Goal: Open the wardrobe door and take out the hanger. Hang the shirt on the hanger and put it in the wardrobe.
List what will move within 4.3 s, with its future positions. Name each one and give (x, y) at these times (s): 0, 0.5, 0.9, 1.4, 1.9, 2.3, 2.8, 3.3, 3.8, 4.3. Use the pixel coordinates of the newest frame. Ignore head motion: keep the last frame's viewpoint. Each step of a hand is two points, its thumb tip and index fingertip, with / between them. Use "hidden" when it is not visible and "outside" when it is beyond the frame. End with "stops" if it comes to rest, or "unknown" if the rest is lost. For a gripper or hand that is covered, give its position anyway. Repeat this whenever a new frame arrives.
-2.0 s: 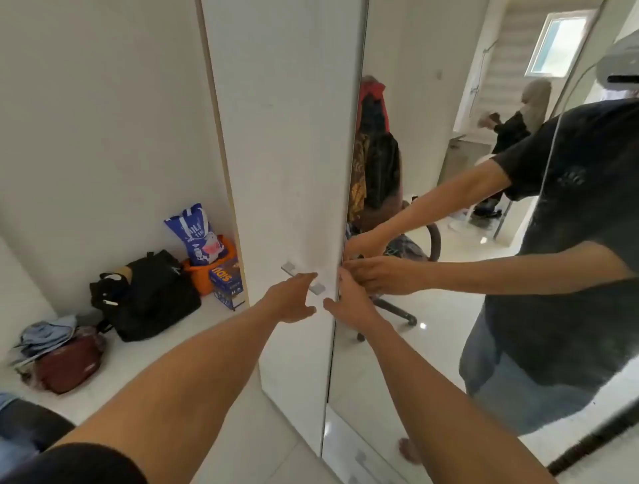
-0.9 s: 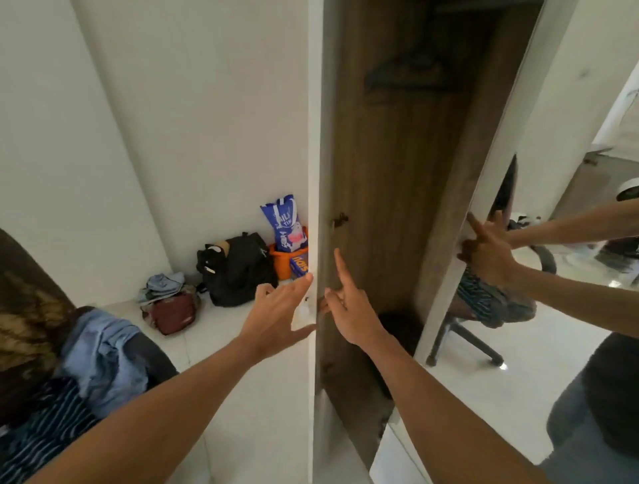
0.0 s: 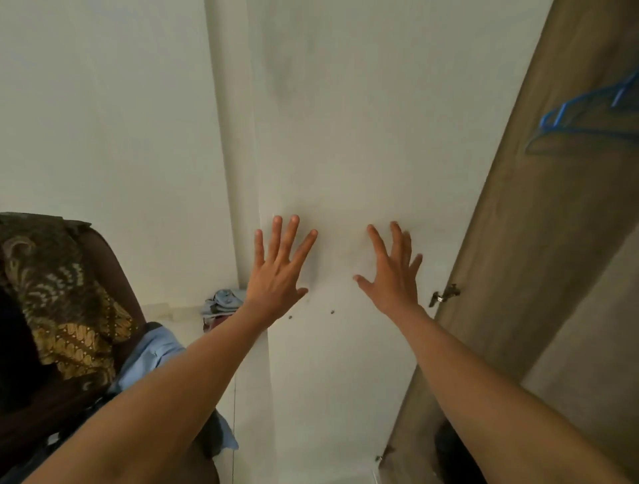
white wardrobe door: (369, 200) (373, 179) (363, 157) (415, 96) stops
blue plastic hanger: (609, 110) (609, 110) (609, 110) (609, 110) (626, 102) (630, 93) outside (627, 86) (378, 67) outside
left hand: (306, 295)/(308, 228) (330, 256)/(329, 202) (436, 201)/(440, 158) (596, 138)/(619, 75) (591, 135)/(631, 64) (573, 120)/(626, 54) (585, 112)/(631, 43) (559, 115)/(613, 38) (346, 123)/(347, 17) outside
right hand: (358, 276)/(373, 228) (384, 262)/(404, 214) (440, 234)/(464, 190) (584, 157)/outside (596, 146)/outside (608, 129)/outside (610, 127)/outside (585, 136)/outside (371, 129)/outside (25, 154)/outside

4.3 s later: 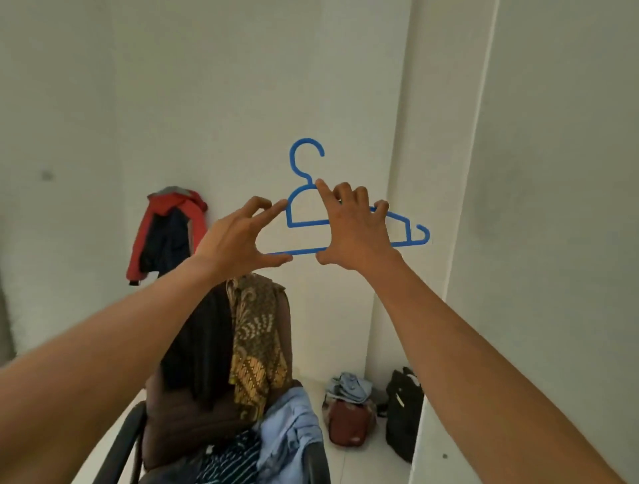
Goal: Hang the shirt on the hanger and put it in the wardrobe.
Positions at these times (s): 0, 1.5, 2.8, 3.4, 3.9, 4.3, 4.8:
blue plastic hanger: (310, 222) (304, 280) (304, 283) (303, 287) (301, 287) (303, 287) (297, 284)
brown batik shirt: (258, 339) (251, 317) (255, 325) (252, 328) stops
left hand: (291, 256)/(284, 198) (245, 279)/(244, 277) (239, 308)/(245, 308) (244, 290)/(251, 270) (251, 282)/(239, 287) (254, 285)/(256, 275) (235, 278)/(236, 279)
right hand: (318, 256)/(322, 182) (302, 299)/(316, 268) (301, 301)/(315, 271) (303, 304)/(313, 274) (302, 304)/(312, 273) (304, 306)/(313, 274) (298, 302)/(307, 270)

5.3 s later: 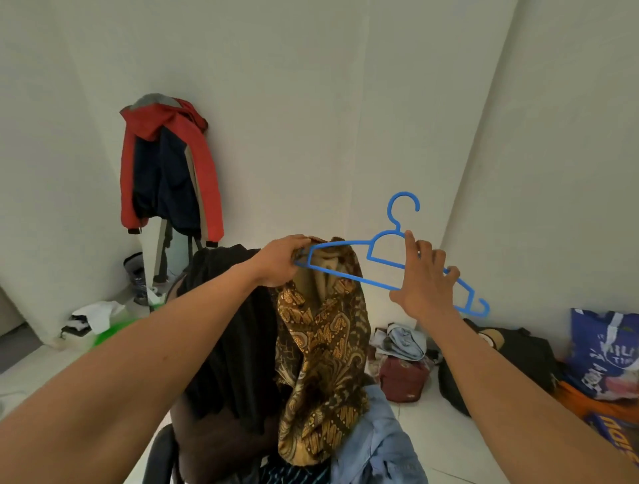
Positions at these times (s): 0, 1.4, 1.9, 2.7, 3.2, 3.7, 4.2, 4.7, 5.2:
blue plastic hanger: (389, 259) hidden outside outside outside outside outside outside hidden
brown batik shirt: (321, 354) (330, 181) (256, 166) (337, 194) (355, 214) (362, 231) (372, 244) (372, 264) (437, 360)
right hand: (392, 293)/(410, 233) outside outside outside (378, 14)/outside (393, 65)/outside (417, 75)/outside (448, 96)/outside unknown

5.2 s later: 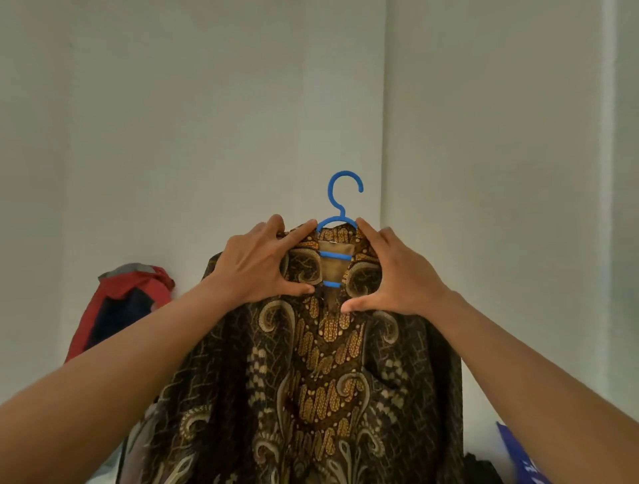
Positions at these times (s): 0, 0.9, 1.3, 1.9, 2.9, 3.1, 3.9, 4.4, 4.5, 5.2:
blue plastic hanger: (336, 253) outside outside outside outside outside stops
brown batik shirt: (315, 374) outside outside outside outside outside stops
left hand: (318, 286)/(309, 218) outside outside outside outside outside outside outside outside outside
right hand: (341, 308)/(360, 217) outside outside outside outside outside outside outside outside outside

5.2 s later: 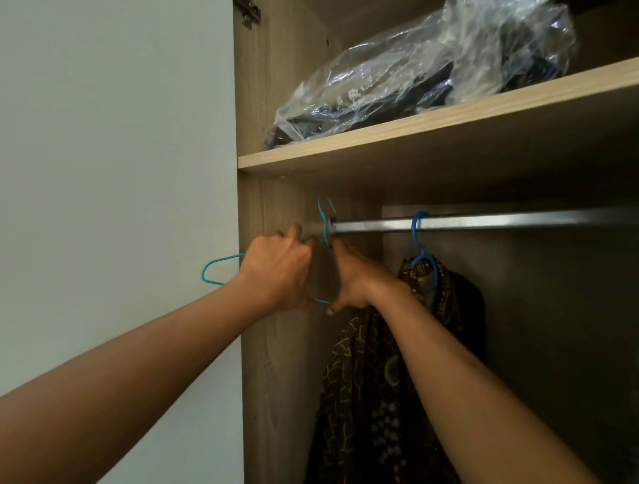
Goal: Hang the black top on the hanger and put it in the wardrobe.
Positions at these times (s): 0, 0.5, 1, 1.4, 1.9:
teal wire hanger: (321, 271) (243, 305) hidden hidden hidden
left hand: (315, 301)/(312, 238) (238, 371)/(222, 240) unknown
right hand: (328, 316)/(329, 245) (247, 363)/(247, 239) unknown

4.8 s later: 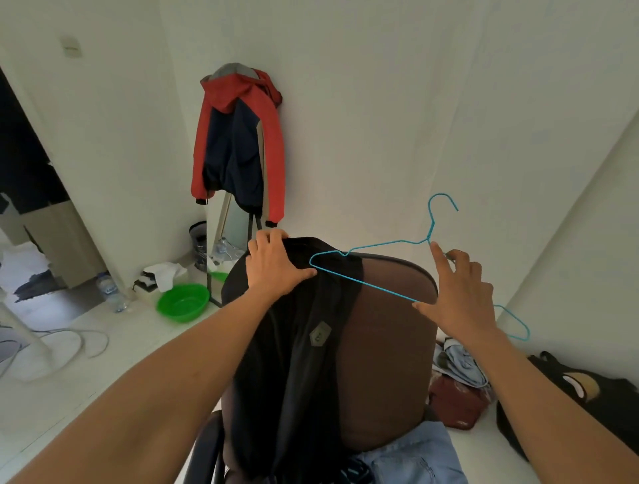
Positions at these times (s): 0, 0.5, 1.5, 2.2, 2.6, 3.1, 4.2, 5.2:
teal wire hanger: (421, 269) (420, 267) (420, 189) outside hidden hidden outside outside
black long-sleeved top: (295, 359) (284, 358) (305, 337) (449, 90) (408, 79) (324, 93) (344, 143) (415, 165)
left hand: (313, 268)/(285, 237) (267, 247)/(270, 250) (303, 209)/(326, 168) unknown
right hand: (411, 306)/(435, 245) (410, 303)/(431, 242) (421, 242)/(440, 152) unknown

